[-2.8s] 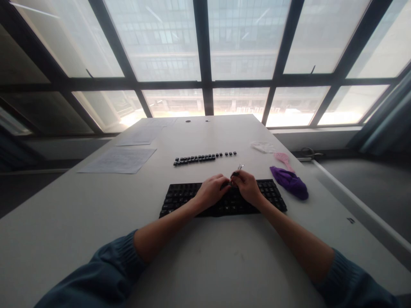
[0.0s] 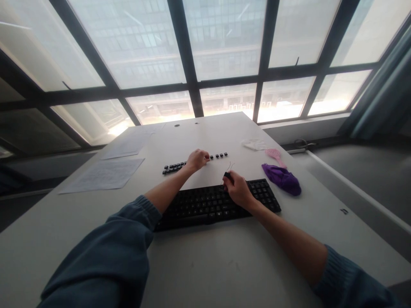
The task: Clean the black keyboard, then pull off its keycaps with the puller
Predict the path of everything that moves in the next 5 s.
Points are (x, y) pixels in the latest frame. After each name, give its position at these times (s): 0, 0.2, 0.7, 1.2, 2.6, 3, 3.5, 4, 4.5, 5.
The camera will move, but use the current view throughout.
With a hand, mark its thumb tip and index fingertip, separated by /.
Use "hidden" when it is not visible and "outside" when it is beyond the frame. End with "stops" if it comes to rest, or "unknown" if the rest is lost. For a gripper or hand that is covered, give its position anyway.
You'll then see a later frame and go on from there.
wire keycap puller with black handle: (227, 175) (227, 175) (227, 174) (227, 174) (241, 169) stops
black keycap: hidden hidden hidden hidden hidden hidden (229, 188) (227, 182) (218, 166) (217, 155)
left hand: (209, 160)/(211, 159) (209, 161)/(210, 161) (208, 160)/(209, 161) (207, 155)/(206, 156) (232, 193)/(231, 188) (232, 192)/(233, 190) (230, 190)/(230, 190) (227, 182)/(228, 181) (220, 165)/(219, 168) (216, 156)/(216, 154)
right hand: (225, 178)/(226, 182) (225, 178)/(226, 182) (224, 178)/(225, 182) (224, 177)/(226, 182) (237, 170)/(237, 173) stops

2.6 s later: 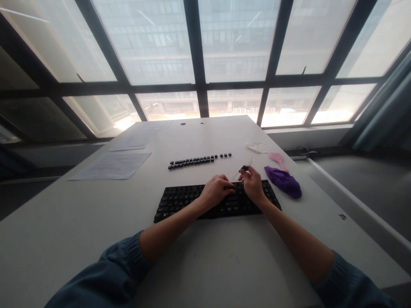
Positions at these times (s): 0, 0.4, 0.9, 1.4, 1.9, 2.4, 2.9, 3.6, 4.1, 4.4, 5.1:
black keyboard: (218, 201) (217, 200) (217, 200) (217, 200) (217, 200) (217, 200) (217, 200) (217, 200) (202, 208) stops
wire keycap puller with black handle: (245, 169) (246, 168) (245, 168) (246, 168) (246, 167) (245, 167) (244, 168) (243, 169) (234, 173) (233, 176) (228, 182)
black keycap: hidden hidden (231, 186) (230, 180) (224, 164) (221, 155) (218, 159) stops
left hand: (234, 191)/(234, 187) (235, 191)/(235, 188) (233, 188)/(233, 188) (231, 180)/(232, 180) (225, 163)/(224, 166) (220, 155)/(221, 154) (218, 159)/(219, 158) (226, 168)/(228, 168) (209, 195)/(216, 187) (208, 195)/(216, 188) (209, 193)/(220, 188)
right hand: (241, 169)/(240, 172) (242, 169)/(241, 172) (241, 168)/(241, 172) (242, 168)/(241, 172) (242, 168)/(241, 172) (241, 168)/(240, 172) (241, 169)/(240, 173) (239, 170)/(238, 174) (230, 173)/(229, 179) (230, 178)/(230, 181) (228, 184)/(227, 188)

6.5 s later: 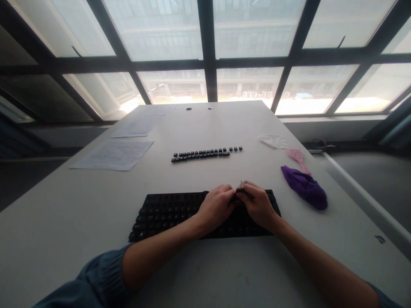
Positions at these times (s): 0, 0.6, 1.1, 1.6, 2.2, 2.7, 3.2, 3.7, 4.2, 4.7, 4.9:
wire keycap puller with black handle: (240, 189) (245, 184) (247, 181) (250, 178) (250, 177) (249, 177) (250, 177) (265, 181) (258, 186) (250, 188) (250, 188)
black keycap: hidden hidden (237, 192) (232, 181) (232, 150) (232, 154) stops
left hand: (237, 203)/(236, 200) (239, 197)/(238, 195) (239, 201)/(240, 190) (234, 184)/(236, 180) (233, 151)/(234, 150) (233, 154)/(234, 154) (233, 150)/(233, 149) (239, 192)/(245, 191) (238, 195)/(243, 196) stops
right hand: (238, 192)/(240, 200) (242, 188)/(240, 192) (244, 185)/(243, 188) (247, 180)/(246, 185) (247, 180)/(245, 185) (246, 180)/(244, 185) (247, 180)/(245, 184) (262, 183)/(258, 185) (256, 188)/(253, 191) (249, 191)/(248, 196) (248, 191)/(248, 196)

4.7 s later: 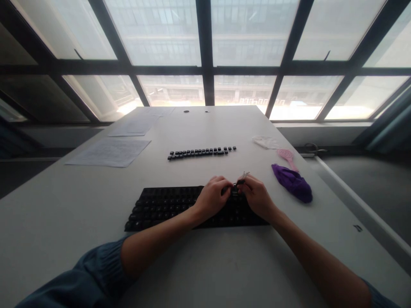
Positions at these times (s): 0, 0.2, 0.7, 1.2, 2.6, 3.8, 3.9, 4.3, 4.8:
wire keycap puller with black handle: (241, 181) (241, 182) (237, 182) (238, 184) (241, 182) (247, 175) stops
left hand: (230, 189)/(234, 189) (229, 189)/(234, 189) (228, 192)/(233, 193) (236, 198)/(235, 195) (236, 192)/(236, 190) (234, 150)/(232, 149) (233, 151)/(232, 150) (232, 151)/(232, 152) (228, 147)/(229, 148)
right hand: (240, 184)/(239, 189) (239, 184)/(239, 189) (236, 186)/(237, 192) (237, 186)/(238, 193) (239, 184)/(238, 188) (245, 178)/(243, 183) stops

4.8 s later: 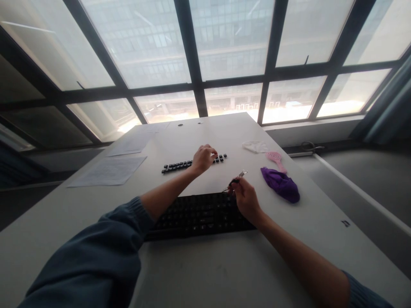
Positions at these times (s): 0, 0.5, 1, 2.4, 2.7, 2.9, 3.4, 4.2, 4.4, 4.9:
black keycap: hidden hidden hidden hidden hidden (232, 193) (230, 190) (227, 157) stops
left hand: (217, 156)/(218, 156) (222, 196)/(225, 198) (223, 197)/(226, 199) (230, 198)/(230, 196) (230, 198)/(230, 193) (230, 200)/(233, 195) (229, 196)/(231, 190) (228, 159)/(228, 158) stops

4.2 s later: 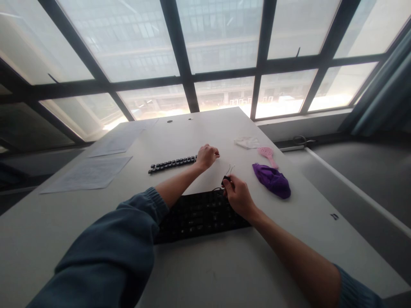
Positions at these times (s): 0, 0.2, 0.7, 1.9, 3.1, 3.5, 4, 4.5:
left hand: (219, 156)/(219, 155) (218, 156)/(219, 156) (217, 156)/(218, 156) (221, 192)/(224, 193) (223, 199)/(224, 198) (225, 199)/(226, 197) (227, 197)/(227, 195) (226, 194)/(225, 193)
right hand: (225, 181)/(224, 186) (224, 181)/(224, 187) (224, 181)/(224, 187) (229, 184)/(228, 188) (226, 187)/(229, 194) (226, 188)/(229, 195) (229, 184)/(229, 191) (227, 185)/(227, 191)

